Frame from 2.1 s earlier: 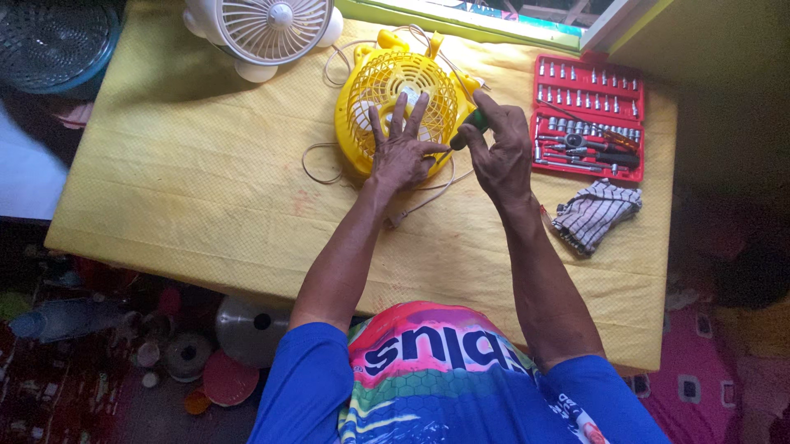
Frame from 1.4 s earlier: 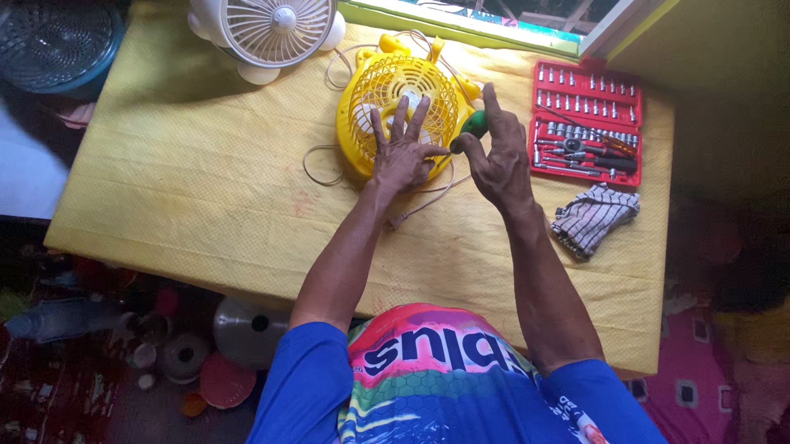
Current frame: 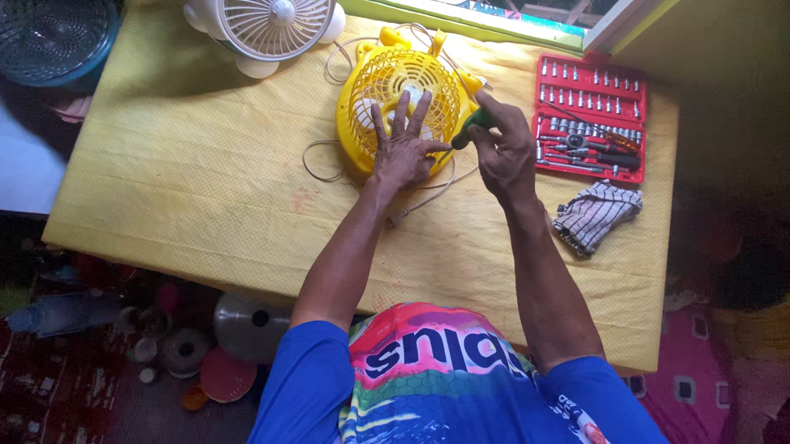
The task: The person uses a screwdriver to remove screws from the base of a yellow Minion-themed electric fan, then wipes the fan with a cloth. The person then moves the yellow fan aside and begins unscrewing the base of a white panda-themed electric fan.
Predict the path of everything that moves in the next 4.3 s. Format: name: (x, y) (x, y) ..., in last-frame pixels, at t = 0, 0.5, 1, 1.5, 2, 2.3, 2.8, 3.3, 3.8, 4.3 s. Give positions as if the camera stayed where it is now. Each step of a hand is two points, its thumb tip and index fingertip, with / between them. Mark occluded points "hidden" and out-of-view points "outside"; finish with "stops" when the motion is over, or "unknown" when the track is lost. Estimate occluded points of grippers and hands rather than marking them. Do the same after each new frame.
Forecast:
yellow Minion electric fan: (401, 109) (400, 108) (404, 110) (402, 111) (402, 111) (402, 110) (402, 113) (402, 120) (406, 124) (404, 114)
green-handled screwdriver: (463, 137) (461, 137) (462, 139) (462, 137) (463, 137) (460, 138) (465, 137) (467, 145) (467, 154) (468, 136)
left hand: (432, 165)/(448, 149) (433, 166)/(448, 149) (434, 168)/(447, 151) (432, 167)/(448, 150) (432, 167)/(448, 148) (433, 166)/(447, 149) (430, 166)/(448, 149) (425, 166)/(418, 117) (417, 165)/(397, 109) (373, 179)/(373, 148)
right hand: (470, 130)/(478, 95) (471, 132)/(481, 91) (468, 136)/(483, 89) (468, 132)/(484, 86) (461, 131)/(485, 95) (463, 138)/(469, 91) (454, 131)/(479, 94) (464, 146)/(487, 97) (461, 157)/(484, 109) (474, 130)/(499, 88)

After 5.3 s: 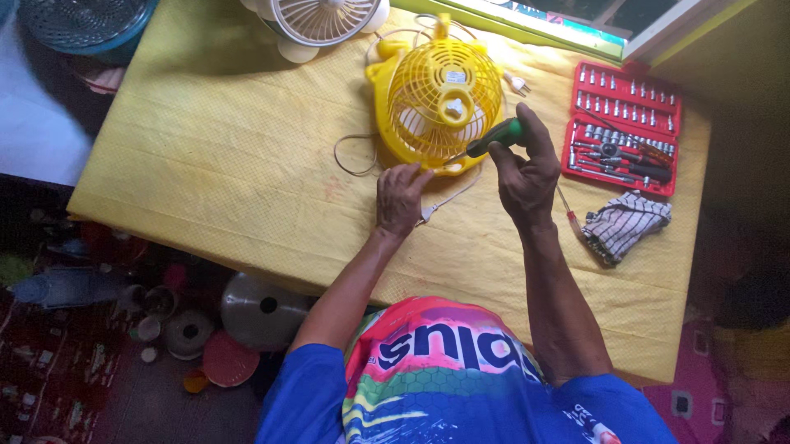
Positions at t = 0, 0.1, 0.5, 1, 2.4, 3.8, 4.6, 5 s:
green-handled screwdriver: (485, 144) (487, 144) (529, 137) (537, 122) (515, 119) (511, 124) stops
left hand: (420, 187)/(429, 172) (426, 194)/(436, 183) (449, 186)/(464, 174) (472, 166)/(472, 112) (475, 167)/(484, 111) (472, 168)/(484, 114) stops
right hand: (494, 146)/(520, 105) (496, 146)/(524, 106) (536, 138)/(571, 100) (544, 126)/(580, 87) (515, 119)/(535, 72) (512, 122)/(529, 71) (522, 125)/(533, 75) (513, 119)/(534, 75)

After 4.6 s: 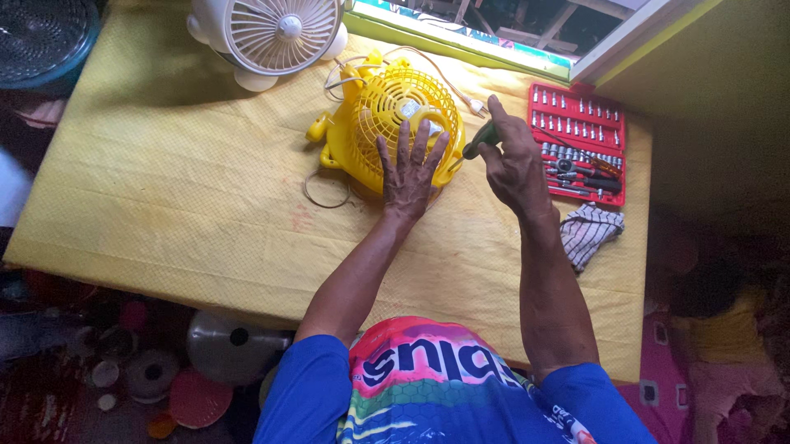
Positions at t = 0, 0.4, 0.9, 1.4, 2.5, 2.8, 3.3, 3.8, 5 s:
green-handled screwdriver: (475, 146) (478, 146) (477, 146) (477, 147) (489, 125) (487, 124) (483, 134) (479, 140) (492, 149)
left hand: (438, 186)/(446, 133) (437, 187)/(446, 134) (440, 188)/(446, 134) (441, 186)/(447, 134) (443, 182)/(444, 136) (441, 183)/(445, 135) (449, 177)/(452, 132) (460, 167)/(459, 151) (442, 139)/(457, 113)
right hand: (484, 145)/(490, 98) (475, 140)/(491, 98) (483, 142)/(492, 98) (475, 158)/(482, 107) (498, 128)/(511, 86) (490, 130)/(506, 88) (475, 144)/(486, 100) (478, 138)/(487, 106) (490, 151)/(503, 117)

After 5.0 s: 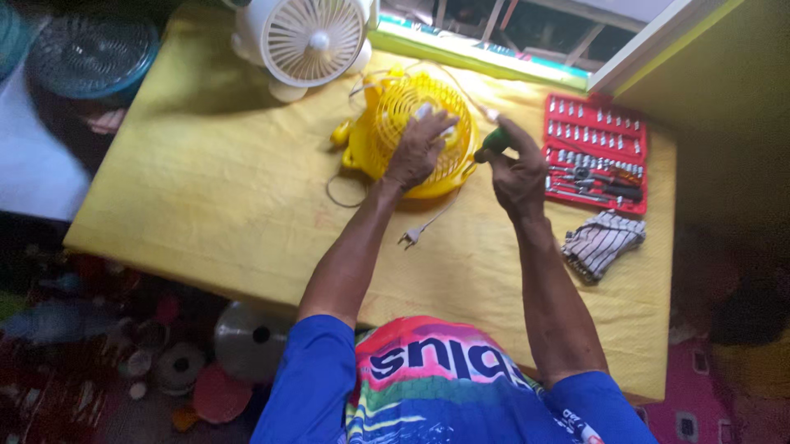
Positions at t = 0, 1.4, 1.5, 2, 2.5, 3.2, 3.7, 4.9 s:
green-handled screwdriver: (488, 148) (414, 168) (414, 167) (424, 163) (416, 158) (411, 153) (416, 156) (472, 152)
left hand: (445, 142)/(459, 118) (392, 202)/(385, 183) (393, 201)/(387, 183) (395, 200)/(394, 186) (399, 198)/(398, 186) (400, 199)/(401, 186) (398, 198)/(398, 186) (400, 210)/(402, 187)
right hand: (486, 151)/(497, 117) (417, 170)/(420, 134) (417, 168)/(419, 133) (428, 164)/(433, 130) (413, 160)/(418, 121) (405, 158)/(408, 112) (414, 160)/(419, 115) (464, 163)/(492, 116)

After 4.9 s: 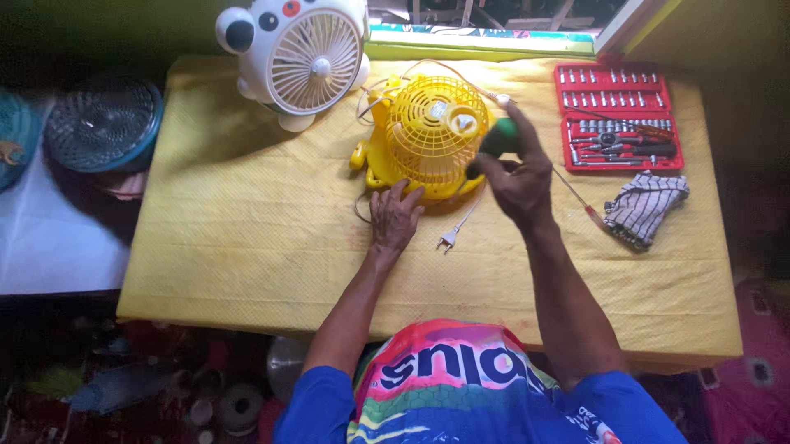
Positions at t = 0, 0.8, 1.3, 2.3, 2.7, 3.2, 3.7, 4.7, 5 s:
yellow Minion electric fan: (426, 136) (427, 137) (428, 129) (414, 113) (421, 102) (414, 162) (436, 156) (456, 164) (449, 149)
green-handled screwdriver: (489, 148) (500, 203) (478, 203) (478, 203) (478, 203) (478, 203) (478, 203) (521, 234) (527, 210)
left hand: (421, 212)/(420, 189) (422, 207)/(415, 157) (404, 199)/(412, 157) (409, 173)/(403, 139) (412, 146)/(392, 114) (376, 156)/(336, 121) (392, 151)/(361, 116) (413, 188)/(362, 159) (494, 226)/(493, 204)
right hand: (483, 161)/(506, 110) (502, 183)/(521, 153) (489, 136)/(495, 124) (458, 123)/(475, 99) (477, 79)/(478, 60) (515, 145)/(508, 132) (521, 194)/(517, 186) (535, 215)/(542, 200) (531, 213)/(536, 198)

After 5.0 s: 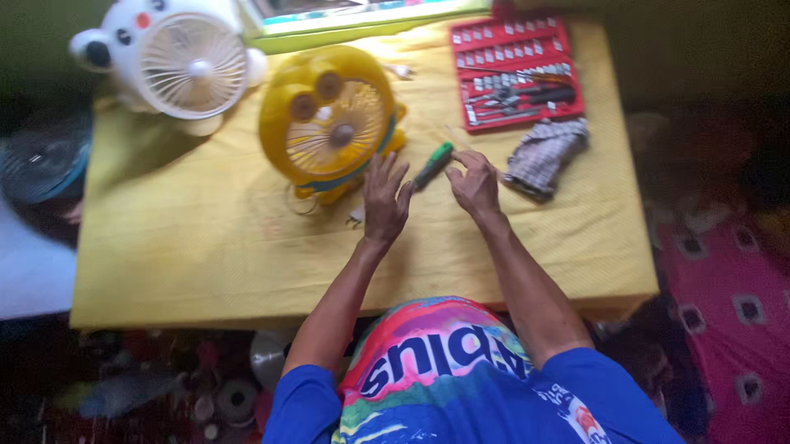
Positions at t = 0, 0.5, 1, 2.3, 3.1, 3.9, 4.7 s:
yellow Minion electric fan: (331, 123) (331, 123) (331, 123) (310, 71) (308, 73) (317, 79) (323, 83)
white cloth with dark stripes: (546, 157) (527, 136) (502, 127) (369, 78) (340, 90) (408, 78) (339, 53)
left hand: (412, 187)/(405, 166) (491, 170)/(495, 151) (488, 155)/(490, 137) (264, 83)/(249, 73) (255, 91)/(248, 77) (270, 96)/(253, 75) (292, 105)/(261, 75)
right hand: (451, 168)/(455, 153) (514, 161)/(526, 139) (510, 133)/(513, 114) (370, 113)/(360, 88) (347, 111)/(337, 90) (403, 86)/(410, 67) (337, 82)/(328, 43)

